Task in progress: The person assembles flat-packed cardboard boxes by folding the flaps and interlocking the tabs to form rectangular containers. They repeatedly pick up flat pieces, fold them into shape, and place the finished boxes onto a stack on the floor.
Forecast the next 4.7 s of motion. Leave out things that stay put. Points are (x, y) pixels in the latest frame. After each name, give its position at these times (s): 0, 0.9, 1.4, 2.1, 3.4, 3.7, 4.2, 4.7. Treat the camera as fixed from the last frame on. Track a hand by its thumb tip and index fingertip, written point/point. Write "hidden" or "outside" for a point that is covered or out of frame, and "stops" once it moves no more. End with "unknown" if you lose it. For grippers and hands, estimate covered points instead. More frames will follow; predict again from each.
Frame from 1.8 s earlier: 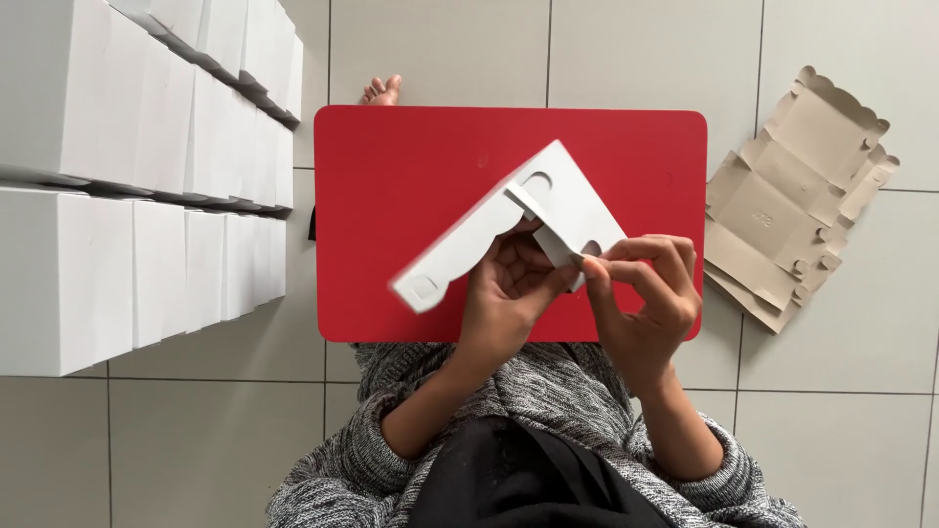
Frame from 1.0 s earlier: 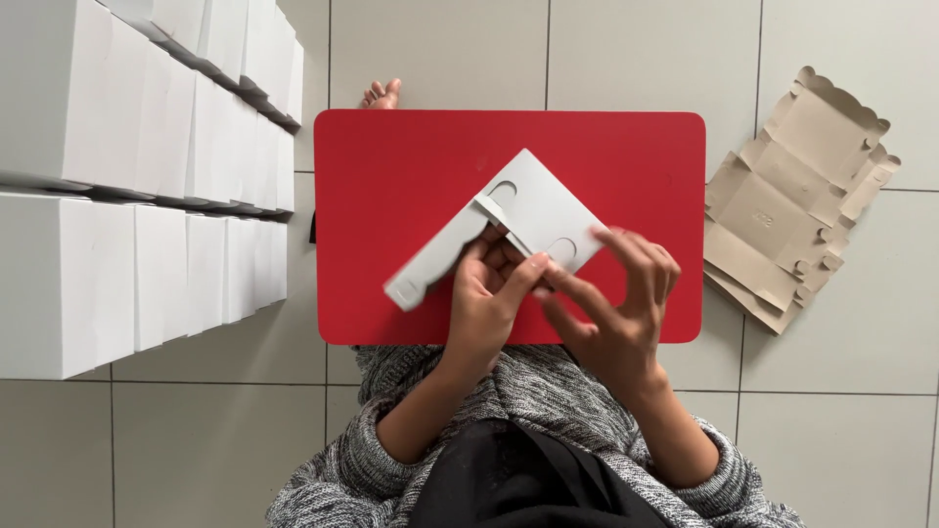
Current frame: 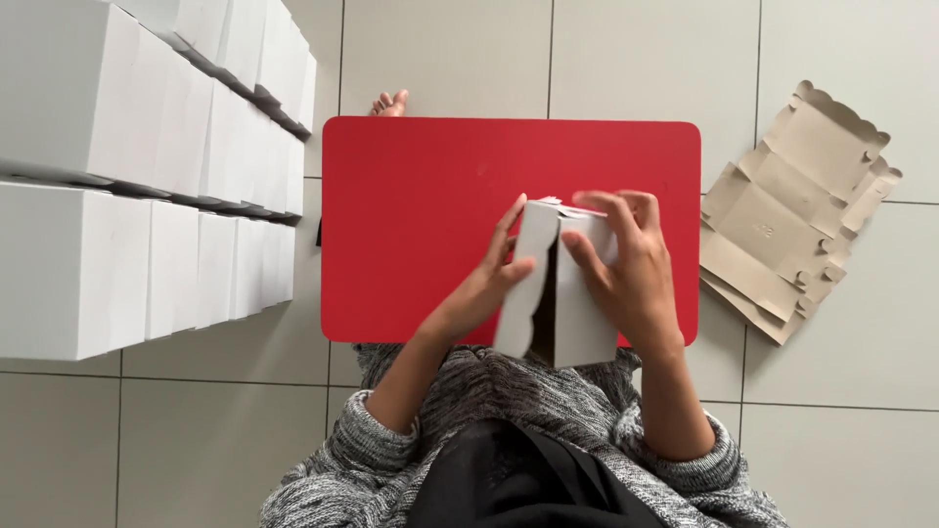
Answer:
white cardboard box: (558, 283) (530, 241) (518, 228) (381, 131) outside outside hidden hidden
left hand: (538, 259)/(521, 197) (560, 273)/(491, 165) (545, 280)/(549, 220) (393, 215)/(338, 177) (121, 63)/(88, 3) (299, 130)/(240, 54) (590, 298)/(596, 240) (735, 296)/(739, 275)
right hand: (562, 231)/(580, 195) (556, 329)/(602, 194) (560, 239)/(586, 217) (446, 113)/(459, 94) outside outside (696, 204)/(742, 182) (732, 330)/(751, 306)

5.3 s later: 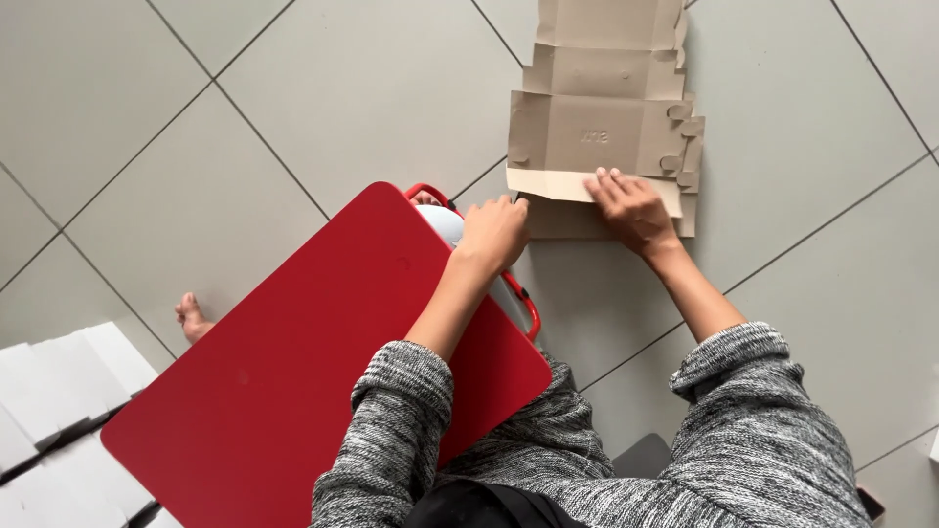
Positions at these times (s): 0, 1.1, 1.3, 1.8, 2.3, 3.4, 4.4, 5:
white and brown folding cardboard box: (602, 91) (174, 445) (216, 428) (240, 406) (220, 429) (272, 412) (290, 399) (295, 403)
left hand: (525, 236)/(517, 213) (281, 522)/(263, 506) (295, 489)/(273, 480) (267, 465)/(233, 430) (322, 490)/(256, 459) (272, 423)/(224, 396) (250, 390)/(200, 362) (294, 384)/(239, 357)
right hand: (597, 198)/(588, 181) (317, 497)/(312, 492) (315, 456)/(305, 443) (360, 394)/(342, 350) (371, 477)/(322, 411) (338, 385)/(311, 348) (305, 343)/(285, 301) (309, 350)/(314, 300)

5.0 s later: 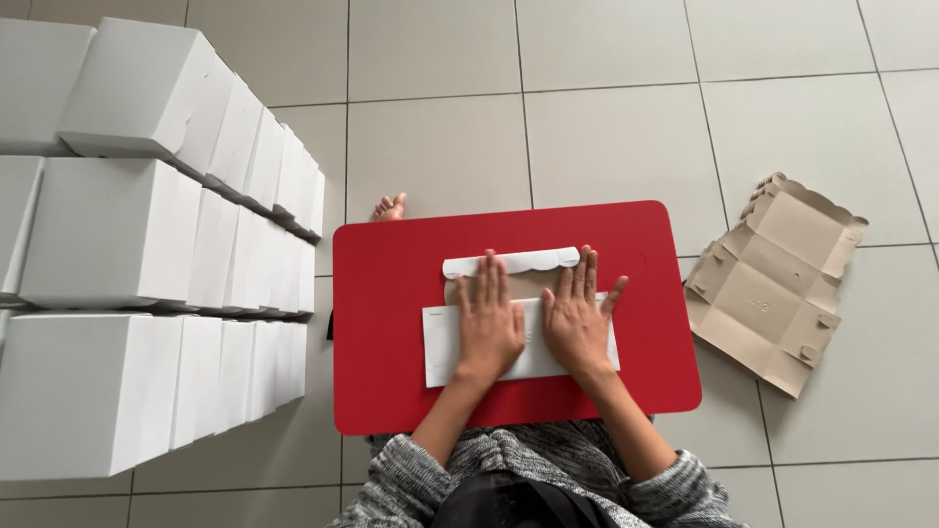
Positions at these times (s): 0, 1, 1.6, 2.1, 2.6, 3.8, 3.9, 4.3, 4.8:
white and brown folding cardboard box: (521, 317) (515, 279) (490, 297) (481, 295) (478, 291) (544, 293) (527, 290) (501, 294) (485, 304)
left hand: (521, 305)/(503, 261) (561, 320)/(549, 295) (548, 338)/(553, 338) (545, 350)/(557, 330) (547, 351)/(547, 337) (470, 377)/(477, 387) (421, 351)/(467, 327) (534, 359)/(528, 336) (541, 377)/(531, 323)
right hand: (544, 290)/(567, 260) (601, 283)/(617, 276) (576, 329)/(589, 333) (564, 332)/(571, 341) (550, 351)/(568, 350) (641, 257)/(636, 247) (619, 280)/(620, 270) (559, 332)/(569, 334) (557, 327)/(558, 341)

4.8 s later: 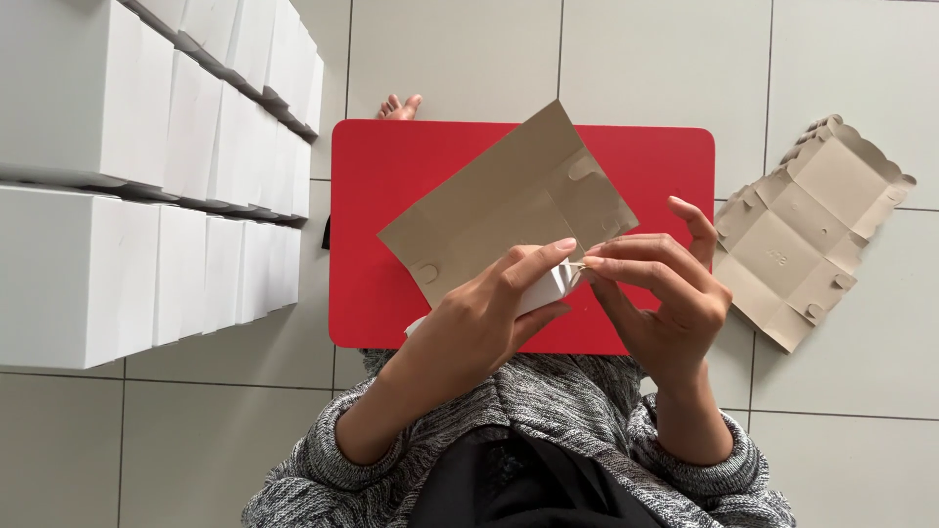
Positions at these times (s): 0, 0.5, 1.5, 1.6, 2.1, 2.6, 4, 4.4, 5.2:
white and brown folding cardboard box: (511, 223) (510, 228) (495, 182) (492, 183) (486, 188) (484, 187) (494, 201) stops
left hand: (563, 310)/(565, 249) (557, 293)/(594, 270) (549, 290)/(538, 229) (547, 277)/(543, 220) (514, 254)/(529, 223) (562, 263)/(552, 214) (505, 261)/(506, 243) (544, 266)/(554, 258) (589, 294)/(567, 218)
right hand: (590, 257)/(590, 273) (581, 266)/(575, 250) (641, 183)/(678, 149) (634, 167)/(662, 137) (639, 135)/(636, 107) (627, 143)/(632, 139) (606, 240)/(616, 250) (575, 260)/(581, 267) (549, 252)/(554, 237)

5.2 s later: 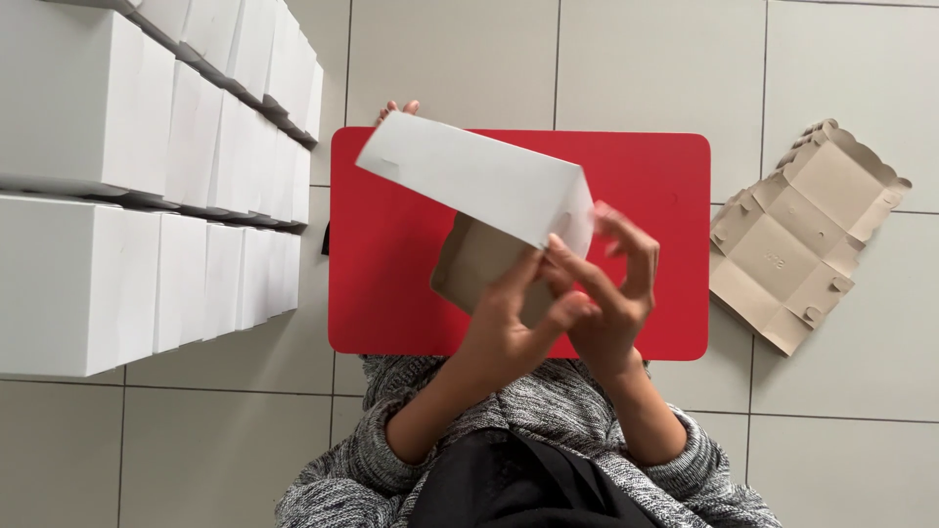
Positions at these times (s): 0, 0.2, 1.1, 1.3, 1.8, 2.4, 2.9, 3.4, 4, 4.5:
white and brown folding cardboard box: (496, 208) (517, 200) (554, 218) (551, 227) (535, 244) (530, 227) (513, 240) (505, 209) (530, 254) (532, 254)
left hand: (586, 300)/(563, 225) (576, 322)/(554, 219) (592, 307)/(585, 274) (579, 282)/(578, 259) (559, 270)/(564, 247) (549, 257)/(555, 238) (522, 282)/(537, 280) (568, 290)/(563, 298) (597, 317)/(603, 306) (560, 269)/(576, 269)
right hand: (547, 259)/(551, 244) (550, 256)/(581, 219) (544, 238)/(632, 171) (552, 257)/(623, 172) (569, 273)/(596, 269) (558, 255)/(576, 262) (577, 305)/(559, 291) (655, 267)/(595, 213) (619, 252)/(615, 212) (605, 248)/(609, 212)

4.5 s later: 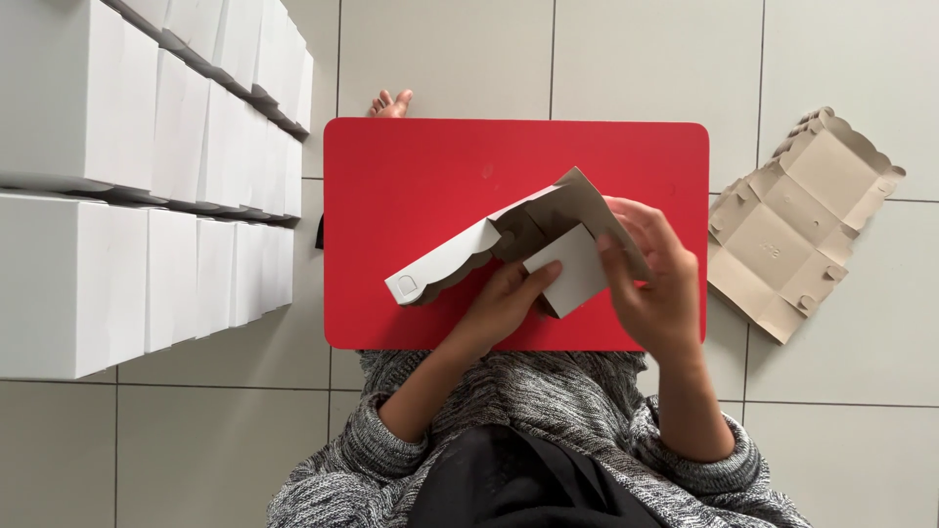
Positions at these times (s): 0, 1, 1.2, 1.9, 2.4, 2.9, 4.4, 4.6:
white and brown folding cardboard box: (531, 245) (511, 252) (506, 253) (503, 253) (501, 250) (515, 245) (533, 243) (534, 241)
left hand: (560, 260)/(575, 260) (526, 235)/(534, 232) (521, 244)/(528, 242) (532, 247)/(537, 251) (522, 243)/(527, 245) (565, 278)/(558, 257) (565, 269)/(570, 252) (564, 264)/(570, 244)
right hand: (606, 239)/(610, 202) (538, 255)/(544, 225) (529, 243)/(547, 225) (537, 223)/(544, 227) (530, 233)/(535, 229) (522, 259)/(546, 208) (591, 266)/(595, 271) (589, 260)/(594, 266)

